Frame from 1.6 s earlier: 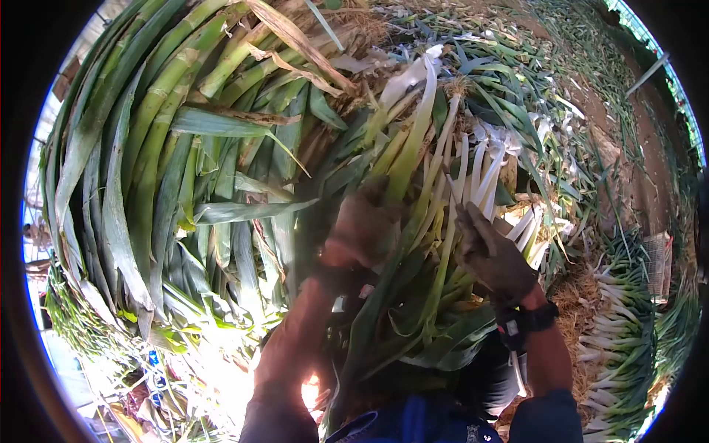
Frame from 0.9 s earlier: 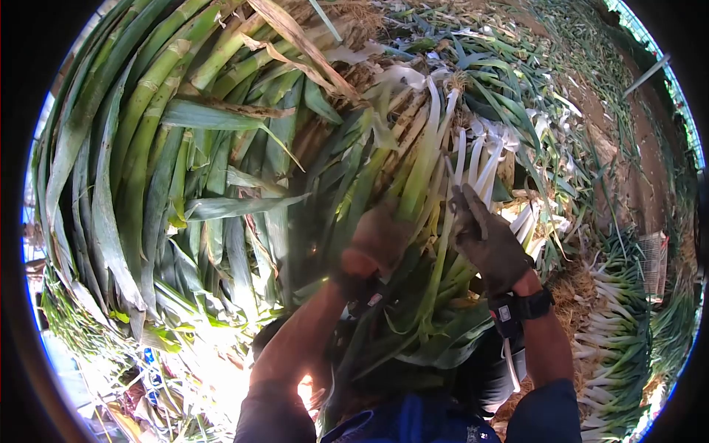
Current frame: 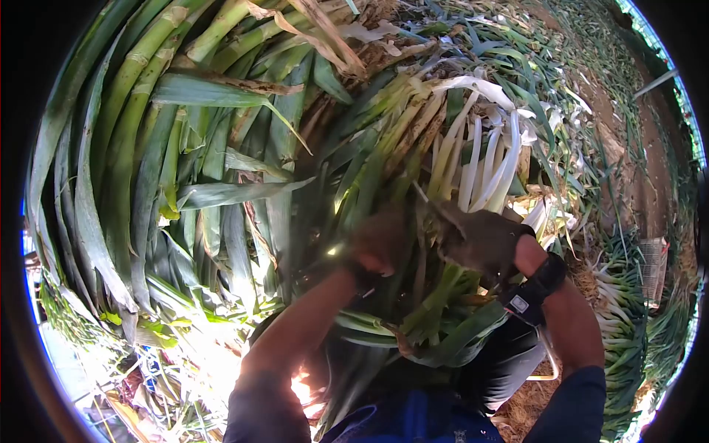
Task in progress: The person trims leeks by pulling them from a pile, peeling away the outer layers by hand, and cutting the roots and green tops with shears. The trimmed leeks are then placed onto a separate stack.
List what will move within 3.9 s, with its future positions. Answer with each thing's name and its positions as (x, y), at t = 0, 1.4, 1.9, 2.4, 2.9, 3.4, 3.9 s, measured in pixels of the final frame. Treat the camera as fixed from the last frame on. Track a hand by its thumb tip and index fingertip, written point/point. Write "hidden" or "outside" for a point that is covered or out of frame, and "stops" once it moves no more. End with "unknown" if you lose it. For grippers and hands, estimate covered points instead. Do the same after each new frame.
hand tool with thin metal tip and hose: (432, 208) (457, 137) (463, 144) (476, 200) (463, 183) (429, 196) (411, 208)
slender leek: hidden (418, 163) (421, 175) (438, 206) (449, 205) (431, 185) (431, 185)
left hand: (399, 229)/(396, 222) (401, 229)/(390, 214) (405, 233)/(397, 225) (446, 261)/(444, 248) (442, 233)/(440, 227) (359, 191)/(352, 180) (378, 205)/(361, 181)
right hand: (448, 255)/(442, 206) (457, 159)/(462, 135) (468, 179)/(472, 141) (486, 255)/(490, 203) (468, 236)/(472, 184) (436, 247)/(438, 192) (421, 258)/(417, 211)

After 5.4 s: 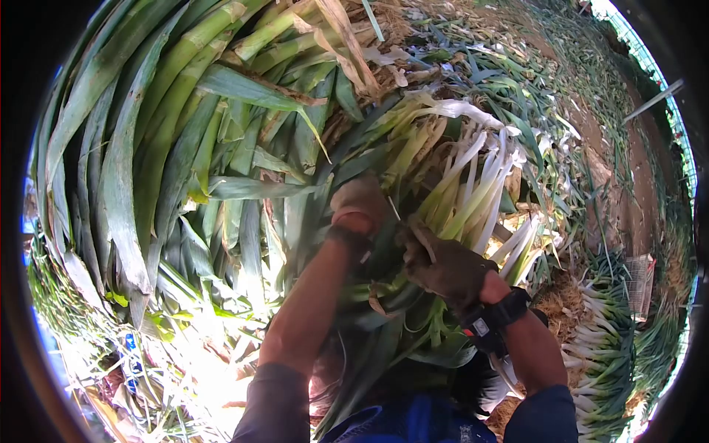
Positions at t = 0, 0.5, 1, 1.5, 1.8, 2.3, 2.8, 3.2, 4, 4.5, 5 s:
hand tool with thin metal tip and hose: (401, 225) (414, 208) (414, 204) (441, 149) (433, 162) (445, 132) (445, 167) (443, 147) (488, 175) (445, 202) (448, 202)
thick leek with bushy roots: (385, 188) (392, 181) (384, 184) (389, 179) (390, 185) (389, 189) (396, 193) (388, 210) (463, 282) (445, 274) (445, 274)
bunch of peeled leek leaves: hidden hidden hidden hidden hidden hidden hidden hidden (364, 185) (384, 167) (358, 124)
left hand: (377, 200)/(369, 187) (381, 203)/(367, 186) (379, 200)/(365, 181) (385, 207)/(374, 190) (389, 211)/(378, 197) (388, 214)/(379, 199) (393, 222)/(385, 211) (382, 237)/(383, 223) (427, 330)/(431, 308) (391, 196)/(375, 179) (358, 148)/(363, 153)
right hand: (412, 265)/(413, 216) (419, 246)/(426, 205) (416, 244)/(428, 199) (430, 163)/(445, 140) (431, 191)/(443, 158) (435, 147)/(444, 131) (443, 196)/(455, 163) (444, 178)/(448, 147) (483, 215)/(491, 176) (455, 244)/(460, 197) (458, 242)/(458, 202)

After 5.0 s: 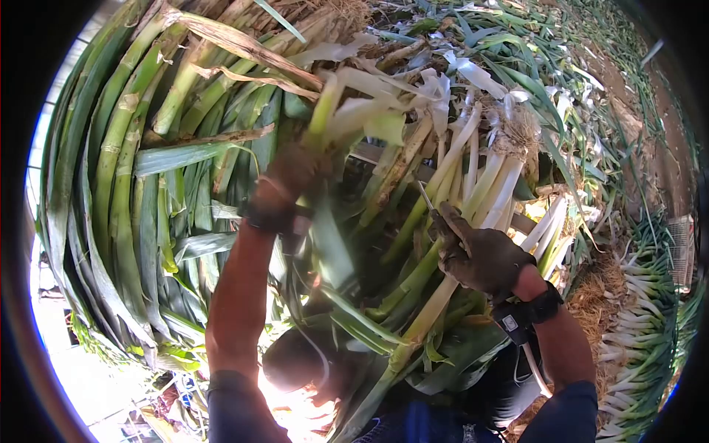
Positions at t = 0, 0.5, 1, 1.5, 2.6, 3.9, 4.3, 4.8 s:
hand tool with thin metal tip and hose: (434, 213) (453, 200) (374, 274) (371, 254) (416, 156) (424, 187) (412, 193) (435, 199)
bunch of peeled leek leaves: (321, 138) (405, 69) hidden hidden hidden hidden hidden hidden
leek with brown-streaked skin: (385, 188) (385, 188) (353, 228) (342, 221) (358, 205) (374, 232) (371, 209) (371, 209)
handful of loose green leaves: hidden hidden hidden hidden (338, 158) (338, 158) (345, 138) (352, 151)
left hand: (323, 167)/(331, 170) (359, 96)/(362, 99) (357, 268)/(363, 260) (350, 236)/(343, 224) (355, 237)/(351, 222) (351, 260)/(355, 247) (342, 166)/(330, 147) (357, 181)/(352, 181)
right hand: (450, 261)/(448, 208) (458, 250)/(465, 201) (402, 306)/(396, 269) (384, 283)/(383, 235) (412, 196)/(419, 157) (433, 227)/(442, 180) (423, 237)/(436, 187) (442, 253)/(450, 199)

